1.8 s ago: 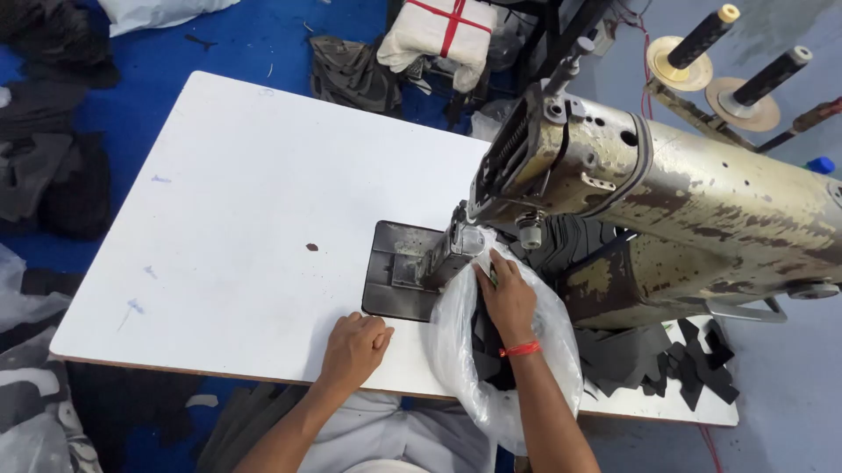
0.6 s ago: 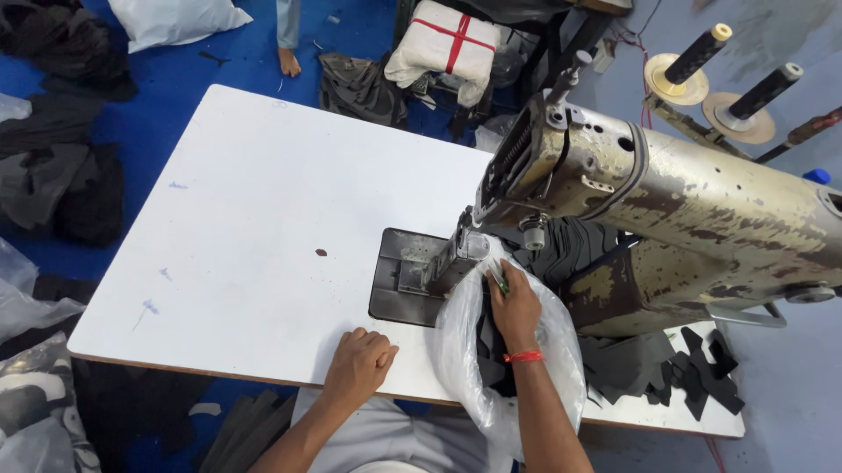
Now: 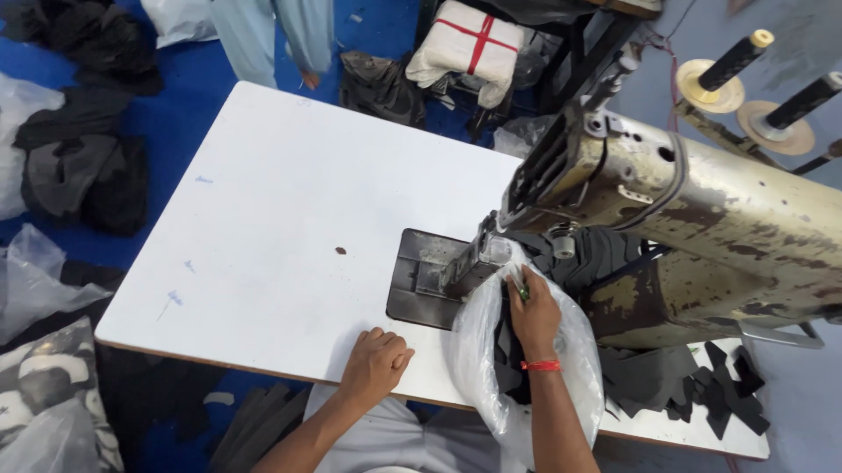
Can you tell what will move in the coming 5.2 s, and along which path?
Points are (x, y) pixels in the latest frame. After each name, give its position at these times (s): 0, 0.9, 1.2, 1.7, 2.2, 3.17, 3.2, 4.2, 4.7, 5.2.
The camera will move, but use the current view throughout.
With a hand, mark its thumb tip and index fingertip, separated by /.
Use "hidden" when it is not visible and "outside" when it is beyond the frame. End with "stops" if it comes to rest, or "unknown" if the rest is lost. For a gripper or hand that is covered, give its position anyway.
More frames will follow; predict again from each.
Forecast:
stack of grey shoe uppers: hidden (302, 186) (302, 186) (302, 186) (290, 185) (300, 270) (299, 272) (291, 250) (274, 271) (265, 277)
green-handled thread snips: (521, 286) (512, 290) (468, 261) (389, 209) (383, 196) (409, 289) (410, 290) (378, 241) (354, 281) (394, 219)
grey and black shoe upper: hidden (304, 173) (304, 173) (304, 173) (296, 170) (307, 263) (306, 265) (296, 238) (281, 252) (265, 250)
left hand: (411, 354)/(393, 361) (371, 381)/(341, 389) (238, 280)/(222, 282) (175, 205)/(166, 198) (216, 172)/(188, 155) (211, 322)/(203, 310) (207, 323)/(197, 312) (214, 268)/(209, 262) (138, 228)/(174, 238) (169, 348)/(184, 341)
right hand: (511, 279)/(524, 268) (501, 281)/(514, 270) (484, 305)/(482, 297) (367, 199)/(390, 180) (356, 198)/(387, 180) (381, 294)/(402, 272) (384, 295)/(403, 273) (360, 237)/(372, 222) (331, 280)/(349, 269) (377, 220)/(376, 227)

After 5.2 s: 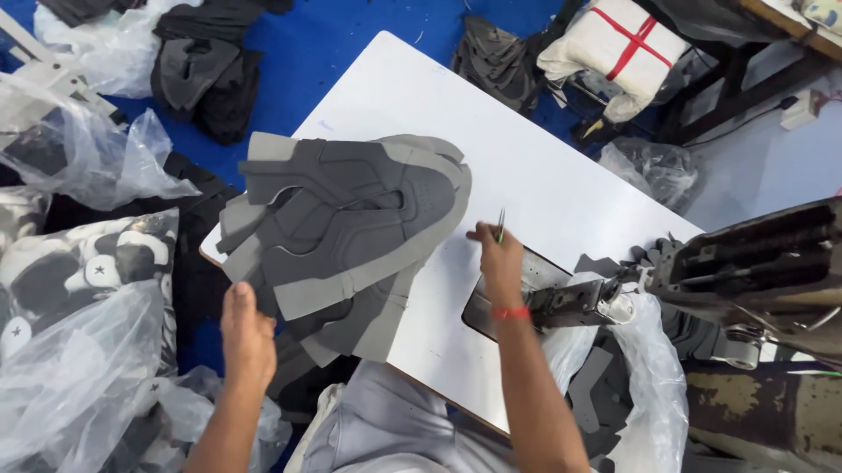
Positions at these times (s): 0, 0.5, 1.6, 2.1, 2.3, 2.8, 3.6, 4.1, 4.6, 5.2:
stack of grey shoe uppers: (345, 239) (358, 221) (348, 217) (345, 188) (348, 187) (366, 198) stops
green-handled thread snips: (500, 229) (484, 210) hidden (420, 287) (420, 275) (443, 331) (610, 427) (607, 430) (604, 428) (601, 425)
grey and black shoe upper: (355, 213) (372, 192) (375, 212) (358, 188) (361, 187) (375, 193) stops
left hand: (238, 287)/(251, 279) (300, 258)/(298, 251) (325, 278)/(332, 278) (290, 170)/(273, 163) (319, 170)/(259, 161) (325, 208)/(279, 174) (462, 350)/(452, 351) (461, 353)/(450, 351) (458, 349)/(446, 350) (454, 350)/(443, 351)
right hand: (482, 223)/(475, 229) (464, 219)/(460, 225) (456, 276)/(465, 249) (395, 287)/(403, 271) (400, 281)/(426, 250) (425, 332)/(420, 327) (606, 407)/(608, 404) (600, 405)/(604, 403) stops

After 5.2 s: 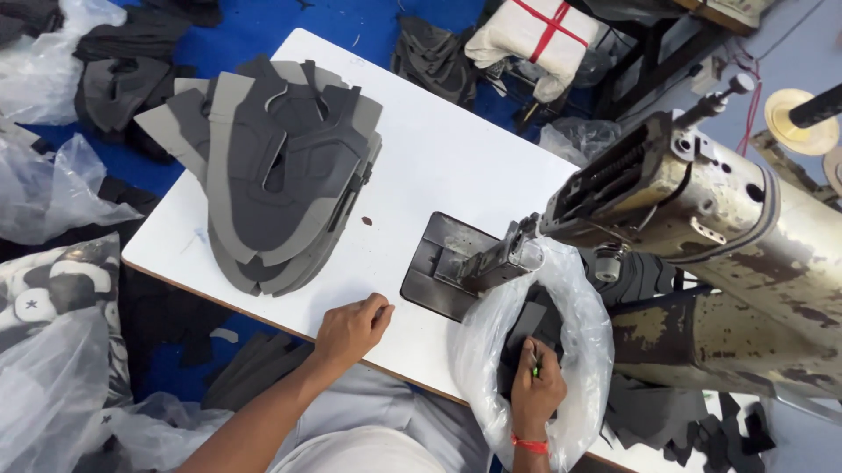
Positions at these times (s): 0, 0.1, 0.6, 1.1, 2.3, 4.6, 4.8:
left hand: (390, 310)/(380, 312) (391, 309)/(380, 310) (393, 308)/(382, 309) (412, 309)/(389, 312) (414, 301)/(395, 305) (473, 200)/(473, 205) (441, 230)/(440, 231)

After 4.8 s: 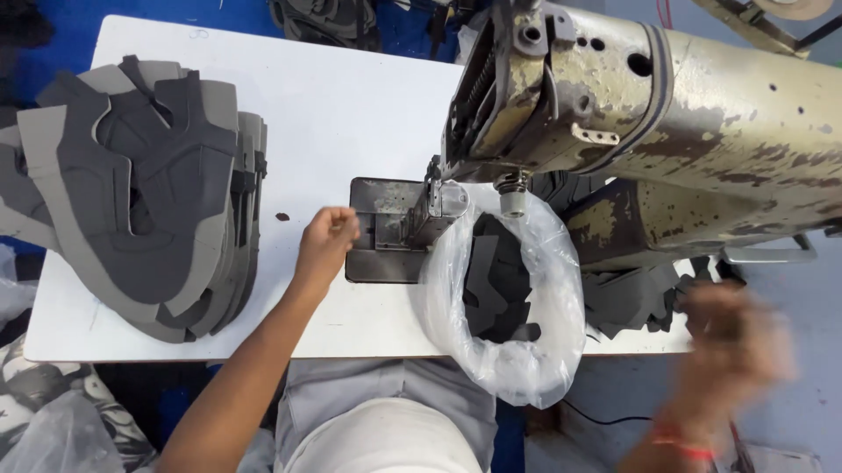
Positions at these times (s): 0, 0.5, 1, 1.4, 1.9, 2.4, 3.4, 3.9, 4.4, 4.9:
green-handled thread snips: hidden (485, 300) (549, 321) (476, 356) (509, 391) (584, 385) (443, 374) (450, 352) (438, 360) (505, 357)
grey and black shoe upper: (135, 197) (135, 197) (124, 210) (33, 205) (353, 328) (410, 320) (411, 327) (403, 335) (400, 334) (404, 326)
small dark chevron-shaped fabric piece: hidden hidden (506, 271) (417, 314) (526, 361) (542, 339) (392, 322) (384, 325) (383, 327) (376, 315)
left hand: (353, 218)/(354, 218) (181, 287)/(181, 280) (105, 214)/(14, 217) (51, 221)/(25, 193) (335, 367)/(332, 349) (374, 321)/(379, 300) (387, 354)/(387, 327) (373, 352)/(369, 325) (377, 366)/(374, 331) (384, 369)/(386, 351)
right hand: (679, 297)/(673, 294) (474, 299)/(487, 295) (518, 305)/(523, 300) (448, 354)/(441, 339) (472, 375)/(470, 362) (539, 357)/(547, 338) (411, 369)/(410, 351) (424, 355)/(417, 328) (404, 369)/(417, 326) (459, 350)/(468, 329)

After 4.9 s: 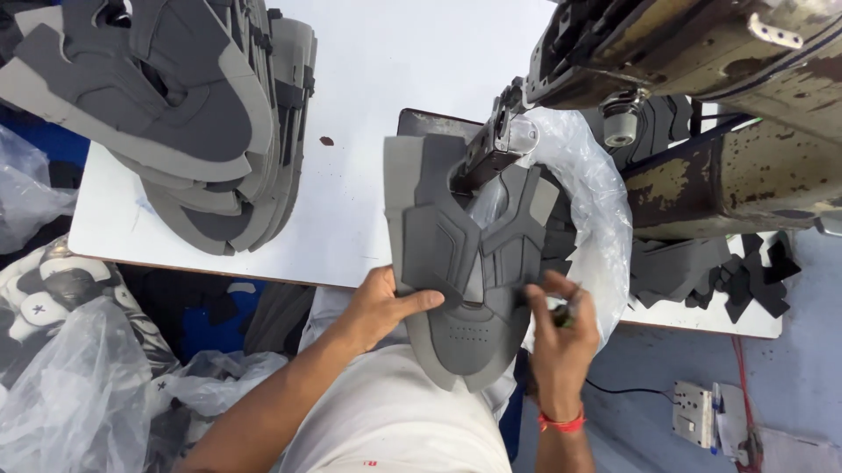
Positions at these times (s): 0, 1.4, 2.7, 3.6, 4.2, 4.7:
green-handled thread snips: (566, 313) (563, 315) (516, 290) (569, 308) (576, 308) (581, 306)
grey and black shoe upper: (467, 263) (489, 251) (469, 245) (491, 254) stops
small dark chevron-shaped fabric piece: (438, 247) (441, 224) (447, 237) stops
left hand: (440, 302)/(441, 286) (450, 269)/(445, 252) (455, 284)/(456, 272) (457, 282)/(455, 268) (459, 278)/(453, 262) (464, 283)/(457, 268)
right hand: (517, 297)/(529, 278) (527, 295)/(541, 277) (475, 290)/(486, 267) (527, 293)/(534, 276) (532, 293)/(541, 280) (536, 295)/(547, 273)

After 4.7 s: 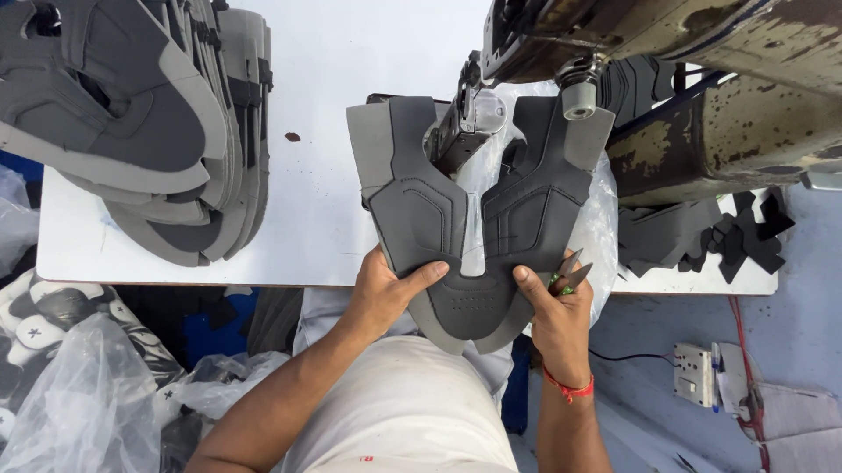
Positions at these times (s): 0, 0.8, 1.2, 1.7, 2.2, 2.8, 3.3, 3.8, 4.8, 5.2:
green-handled thread snips: (566, 277) (528, 270) (515, 281) (522, 293) (475, 273) (515, 292) (519, 286) (549, 219) (598, 164) hidden
grey and black shoe upper: (474, 236) (456, 233) (457, 238) (464, 247) (458, 246) (461, 251) (465, 241) (482, 191) (498, 164) (496, 159)
small dark chevron-shaped fabric piece: (420, 221) (430, 231) (443, 241) (456, 251) (430, 244) (447, 258) (449, 247) (475, 175) (505, 133) (491, 136)
left hand: (443, 265)/(437, 250) (450, 276)/(449, 256) (456, 291)/(456, 268) (430, 248)/(427, 238) (408, 233)/(405, 234) (419, 250)/(421, 241) (421, 237)/(420, 231) (444, 162)/(443, 158) (479, 116)/(443, 130) (478, 120)/(440, 125)
right hand: (519, 270)/(529, 247) (490, 268)/(495, 242) (470, 282)/(476, 260) (479, 293)/(487, 269) (453, 276)/(465, 254) (474, 297)/(486, 272) (480, 287)/(496, 252) (499, 231)/(514, 192) (564, 136)/(578, 119) (505, 97)/(509, 85)

